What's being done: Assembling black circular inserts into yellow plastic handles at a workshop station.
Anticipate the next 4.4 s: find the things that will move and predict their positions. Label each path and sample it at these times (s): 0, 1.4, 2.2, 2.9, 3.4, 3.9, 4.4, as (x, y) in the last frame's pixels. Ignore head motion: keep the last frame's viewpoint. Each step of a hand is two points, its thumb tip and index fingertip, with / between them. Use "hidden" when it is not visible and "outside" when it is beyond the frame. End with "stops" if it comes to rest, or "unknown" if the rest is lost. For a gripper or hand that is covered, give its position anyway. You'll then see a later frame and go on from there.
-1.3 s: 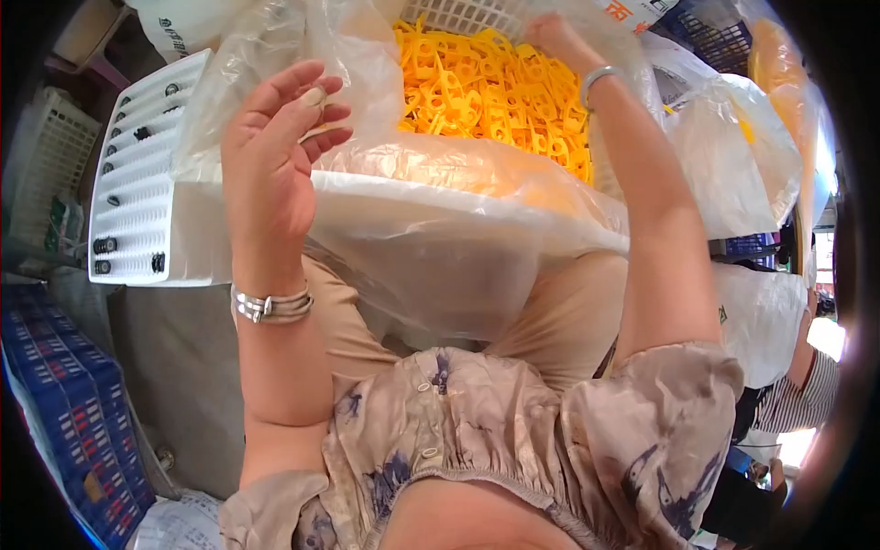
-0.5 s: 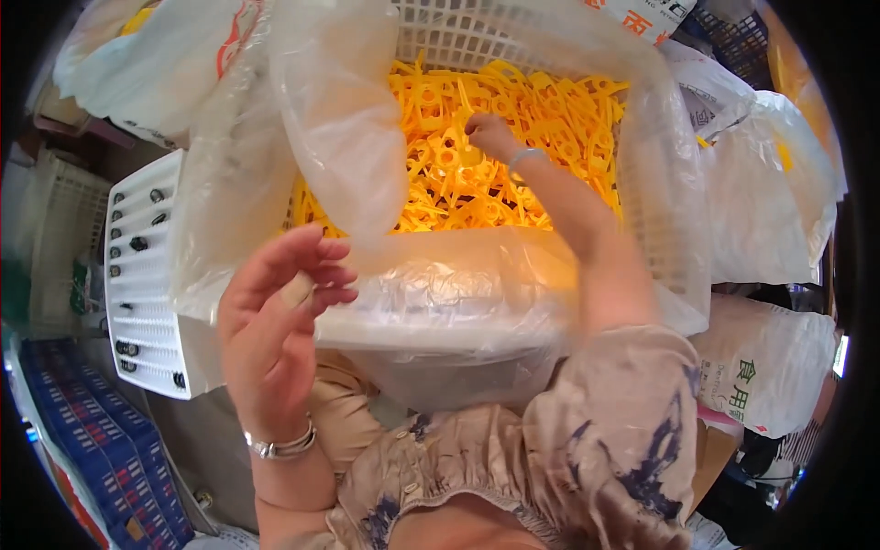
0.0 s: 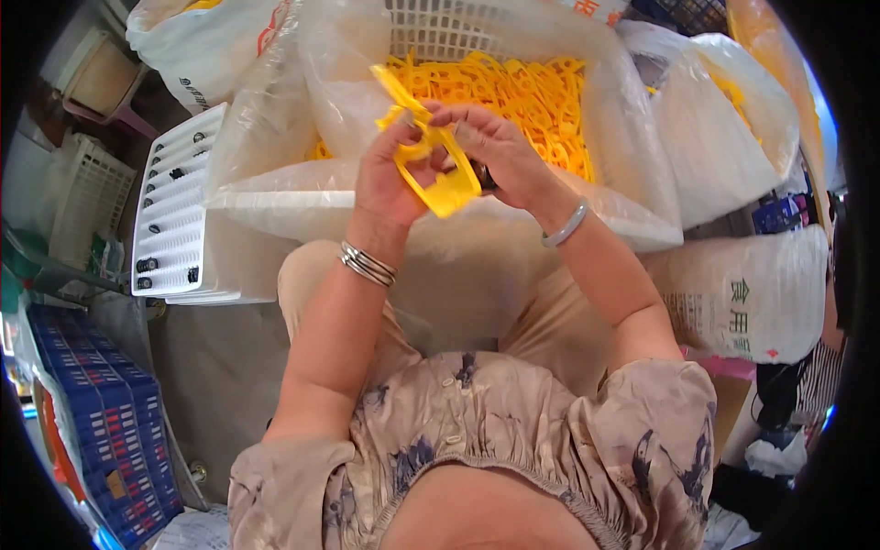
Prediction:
yellow plastic handle: (428, 148) (452, 169) (459, 158) (465, 156) stops
left hand: (412, 129)/(437, 113) (435, 138)/(464, 134) (413, 128)/(451, 122) (428, 125)/(466, 130) (437, 137)/(461, 140) (457, 145)/(476, 142) (452, 151)/(469, 134)
right hand: (454, 138)/(440, 136) (475, 175)/(475, 147) (468, 174)/(476, 150) (472, 161)/(480, 141) (474, 161)/(481, 140) (475, 160)/(485, 143) (481, 160)/(488, 146)

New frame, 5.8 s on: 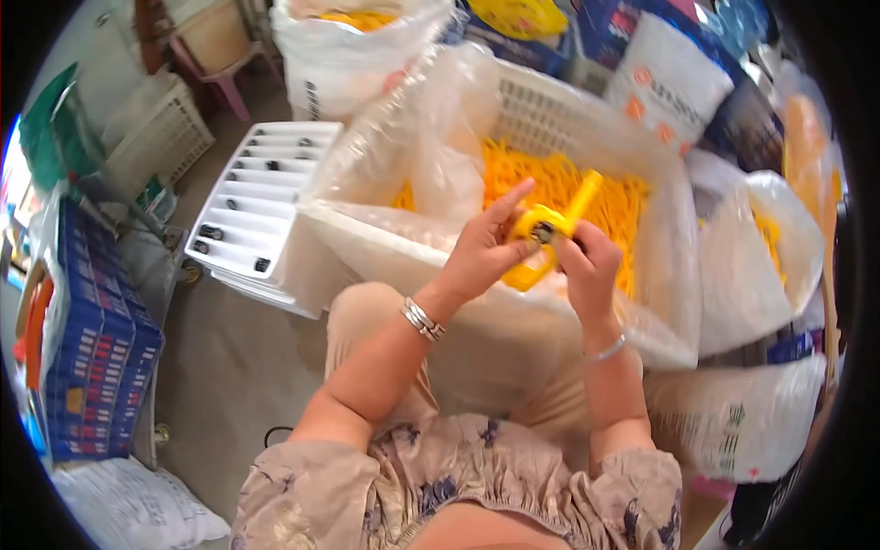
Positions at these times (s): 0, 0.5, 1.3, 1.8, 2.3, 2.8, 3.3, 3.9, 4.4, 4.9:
yellow plastic handle: hidden hidden hidden (555, 207) (535, 242) (575, 273) (542, 249) (552, 256) (558, 253) (565, 250)
left hand: (526, 243)/(526, 184) (401, 173)/(400, 154) (404, 184)/(417, 169) (495, 201)/(495, 188) (535, 217)/(555, 220) (564, 286)/(594, 250) (556, 246)/(554, 204) (537, 220)/(559, 217) (539, 225)/(560, 211) (550, 231)/(568, 218)
right hand: (566, 238)/(566, 241) outside (519, 298)/(521, 295) (575, 198)/(574, 203) (588, 267)/(590, 238) (593, 225)/(565, 219) (572, 266)/(580, 234) (569, 267)/(581, 247) (560, 263)/(573, 250) (563, 263)/(576, 251)

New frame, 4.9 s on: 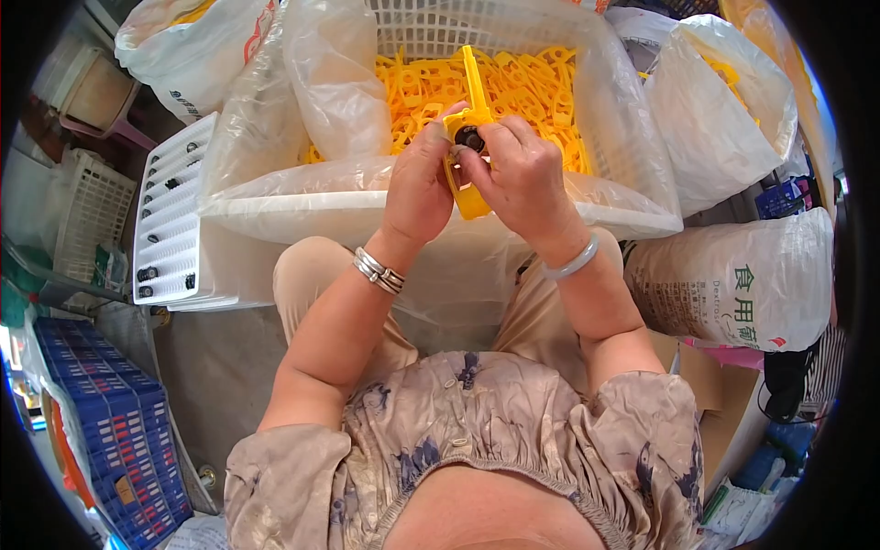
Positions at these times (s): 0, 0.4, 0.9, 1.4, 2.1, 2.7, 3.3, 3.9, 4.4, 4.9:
yellow plastic handle: (469, 142) (459, 142) (464, 149) (461, 160) hidden hidden hidden hidden hidden hidden
yellow plastic handle: hidden hidden hidden hidden hidden hidden hidden (471, 99) (465, 132) (479, 127)
black circular insert: (469, 139) (458, 139) (462, 144) (456, 156) hidden hidden hidden hidden hidden hidden
left hand: (439, 126)/(463, 105) (447, 147)/(458, 121) (447, 143)/(465, 115) (462, 166)/(465, 132) (359, 125)/(354, 106) (296, 134)/(306, 119) (305, 127)/(316, 114) (403, 99)/(431, 109) (445, 178)/(452, 132) (473, 168)/(469, 91)
right hand: (473, 157)/(481, 138) (464, 156)/(470, 136) (485, 140)/(476, 133) (480, 150)/(470, 151) outside (478, 147)/(478, 146) (477, 153)/(473, 152) (493, 89)/(494, 61) (502, 92)/(496, 86) (479, 83)/(446, 94)

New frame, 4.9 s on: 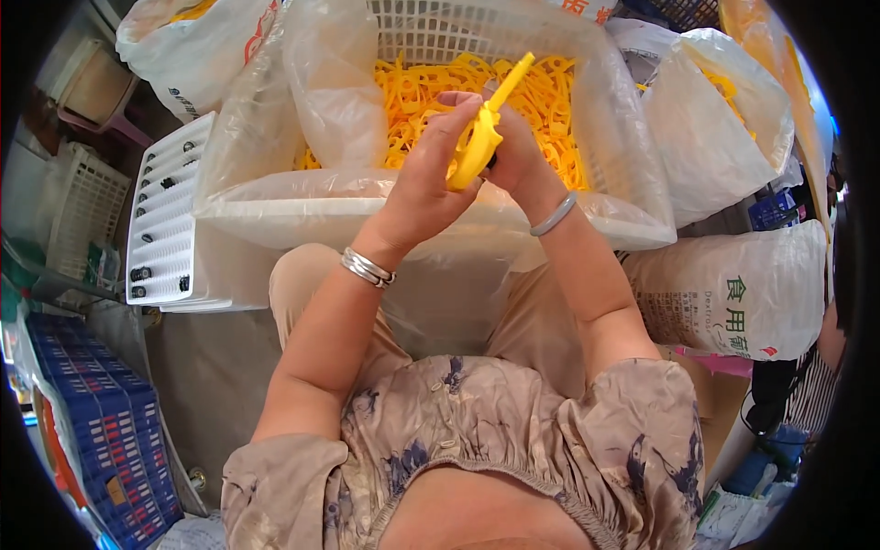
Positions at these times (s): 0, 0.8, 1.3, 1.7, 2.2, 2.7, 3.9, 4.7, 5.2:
yellow plastic handle: (480, 137) (417, 121) (412, 120) (423, 125) (430, 162) (439, 147) (440, 145) (443, 148) (442, 141)
black circular insert: hidden (445, 145) (434, 145) (431, 150) (439, 142) (448, 125) (448, 133) stops
left hand: (472, 178)/(471, 101) (443, 153)/(426, 95) (426, 135)/(418, 96) (417, 115)/(428, 104) (402, 115)/(463, 136) (406, 114)/(454, 130) (431, 129)/(450, 139) (424, 130)/(440, 134) (436, 134)/(451, 129)
right hand: (480, 92)/(447, 102) (467, 101)/(442, 117) (442, 156)/(436, 133) (443, 157)/(444, 140) (458, 146)/(457, 135) (455, 135)/(457, 115) (453, 143)/(455, 124) (459, 141)/(460, 120) (451, 151)/(454, 125)

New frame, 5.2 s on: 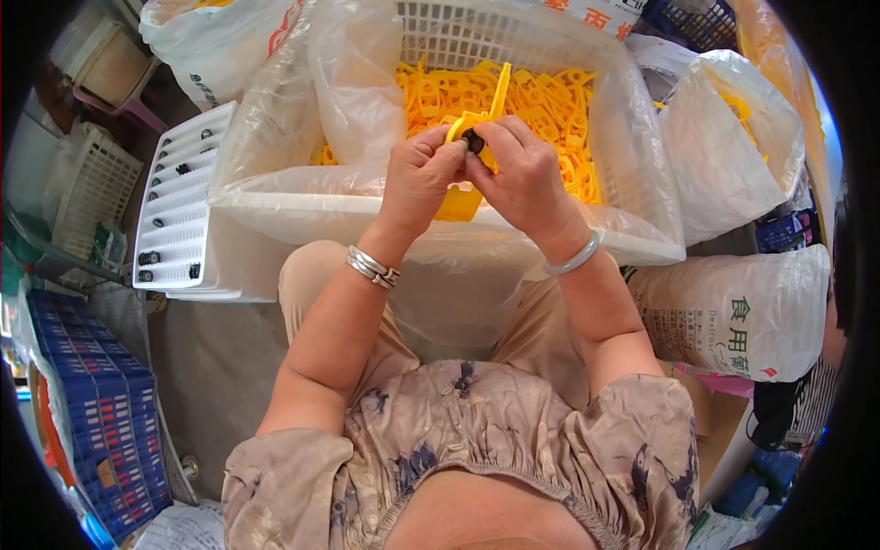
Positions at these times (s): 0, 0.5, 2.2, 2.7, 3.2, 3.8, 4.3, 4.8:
yellow plastic handle: hidden hidden hidden hidden hidden (451, 145) (453, 172) (457, 198)
left hand: (463, 140)/(477, 136) (454, 142)/(472, 127) (340, 125)/(330, 104) (273, 146)/(282, 123) (287, 141)/(303, 118) (419, 160)/(416, 114) (460, 174)/(467, 138) (465, 157)/(474, 145)
right hand: (476, 158)/(481, 133) (497, 139)/(483, 129) outside (482, 161)/(480, 159) (481, 213)/(486, 210) (523, 144)/(521, 143) (547, 83)/(481, 79) (434, 211)/(430, 121)

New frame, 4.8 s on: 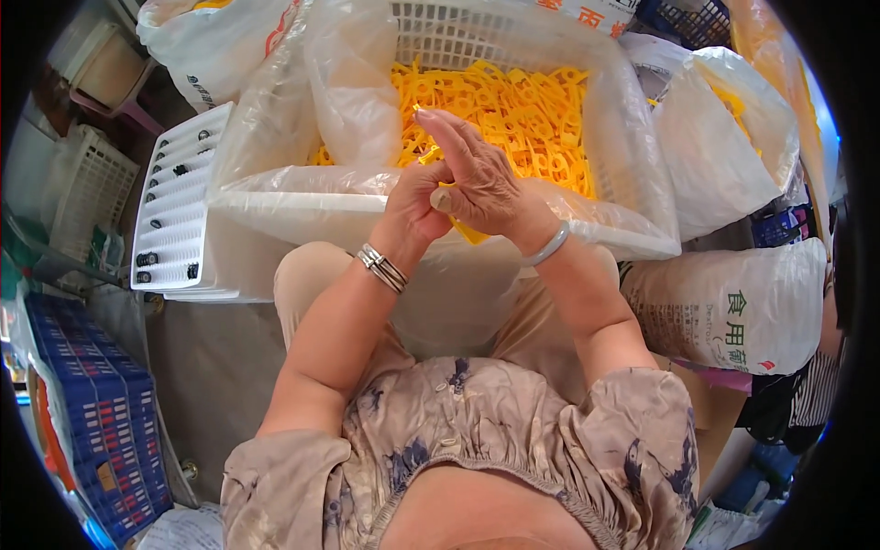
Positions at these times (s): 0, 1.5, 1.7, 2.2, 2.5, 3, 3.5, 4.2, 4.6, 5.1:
yellow plastic handle: (451, 195) (435, 155) (437, 154) (446, 146) (444, 153) (444, 147) (450, 148) (450, 142) (451, 150) (444, 157)
black circular insert: hidden (434, 154) (439, 151) (444, 143) (442, 144) (443, 141) (451, 141) (448, 140) (448, 144) (441, 156)
left hand: (458, 155)/(467, 143) (392, 121)/(427, 122) (405, 123)/(432, 123) (438, 148)/(443, 117) (425, 137)/(436, 115) (426, 132)/(435, 107) (428, 144)/(444, 110) (438, 149)/(440, 113) (431, 145)/(435, 104) (440, 168)/(439, 113)
right hand: (428, 208)/(423, 120) (442, 169)/(442, 141) (443, 164)/(446, 142) (445, 161)/(459, 152) (452, 155)/(465, 128) (458, 153)/(455, 130) (463, 151)/(466, 137) (458, 151)/(462, 138) (473, 140)/(464, 125) (460, 154)/(450, 146)

